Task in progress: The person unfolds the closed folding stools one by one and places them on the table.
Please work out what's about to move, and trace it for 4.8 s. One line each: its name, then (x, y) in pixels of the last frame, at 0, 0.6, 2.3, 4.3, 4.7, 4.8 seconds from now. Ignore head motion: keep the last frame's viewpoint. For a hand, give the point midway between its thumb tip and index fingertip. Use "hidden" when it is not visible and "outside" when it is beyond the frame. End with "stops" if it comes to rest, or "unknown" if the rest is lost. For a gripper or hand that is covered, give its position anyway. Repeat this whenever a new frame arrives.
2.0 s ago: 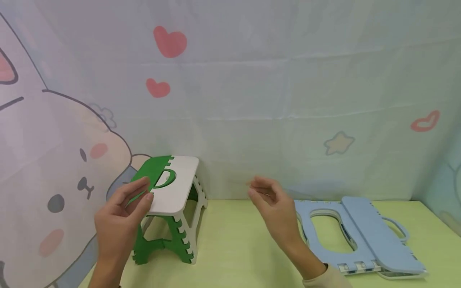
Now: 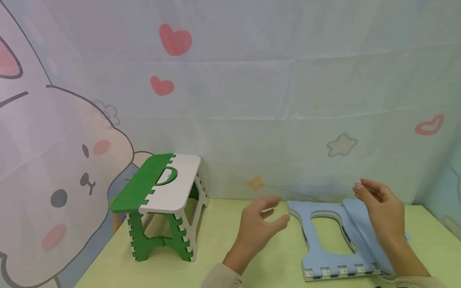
light blue and white folding stool: (356, 239) (356, 239) (356, 241) (359, 233) (363, 226) (364, 225)
left hand: (281, 204) (294, 220) (305, 258) (303, 260) (306, 264) (307, 264)
right hand: (347, 180) (362, 183) (388, 223) unknown

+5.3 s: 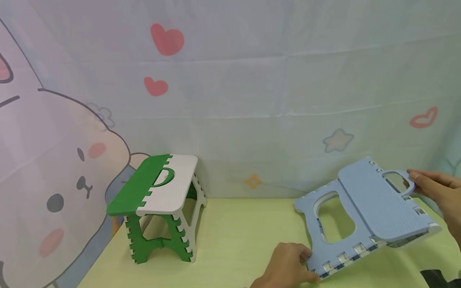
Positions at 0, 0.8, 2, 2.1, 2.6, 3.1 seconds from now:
light blue and white folding stool: (362, 214) (357, 209) (341, 204) (340, 203) (334, 203) hidden
right hand: (396, 172) (386, 159) (346, 147) (343, 146) (333, 145) unknown

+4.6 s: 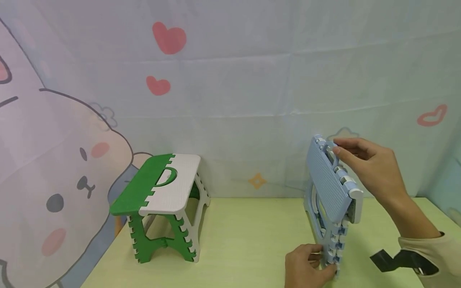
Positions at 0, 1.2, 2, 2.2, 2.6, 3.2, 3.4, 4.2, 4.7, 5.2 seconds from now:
left hand: (323, 248) (324, 245) (323, 243) (322, 241) (320, 240) (319, 240) (320, 240) (315, 239) stops
right hand: (327, 147) (335, 223) (328, 242) (326, 242) (325, 243) (326, 244) (327, 244) (332, 243) (334, 243) (338, 243)

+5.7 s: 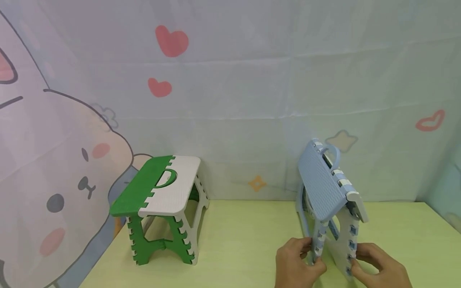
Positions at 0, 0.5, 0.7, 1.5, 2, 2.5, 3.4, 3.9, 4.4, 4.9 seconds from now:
right hand: (339, 246) (341, 246) (342, 247) (344, 247) (347, 246) (350, 246) (356, 247) (358, 247) stops

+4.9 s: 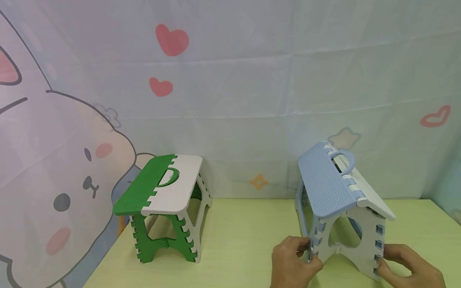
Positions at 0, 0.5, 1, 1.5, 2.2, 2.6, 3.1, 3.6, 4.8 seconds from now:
right hand: (364, 246) (366, 247) (367, 246) (369, 245) (372, 243) (374, 243) stops

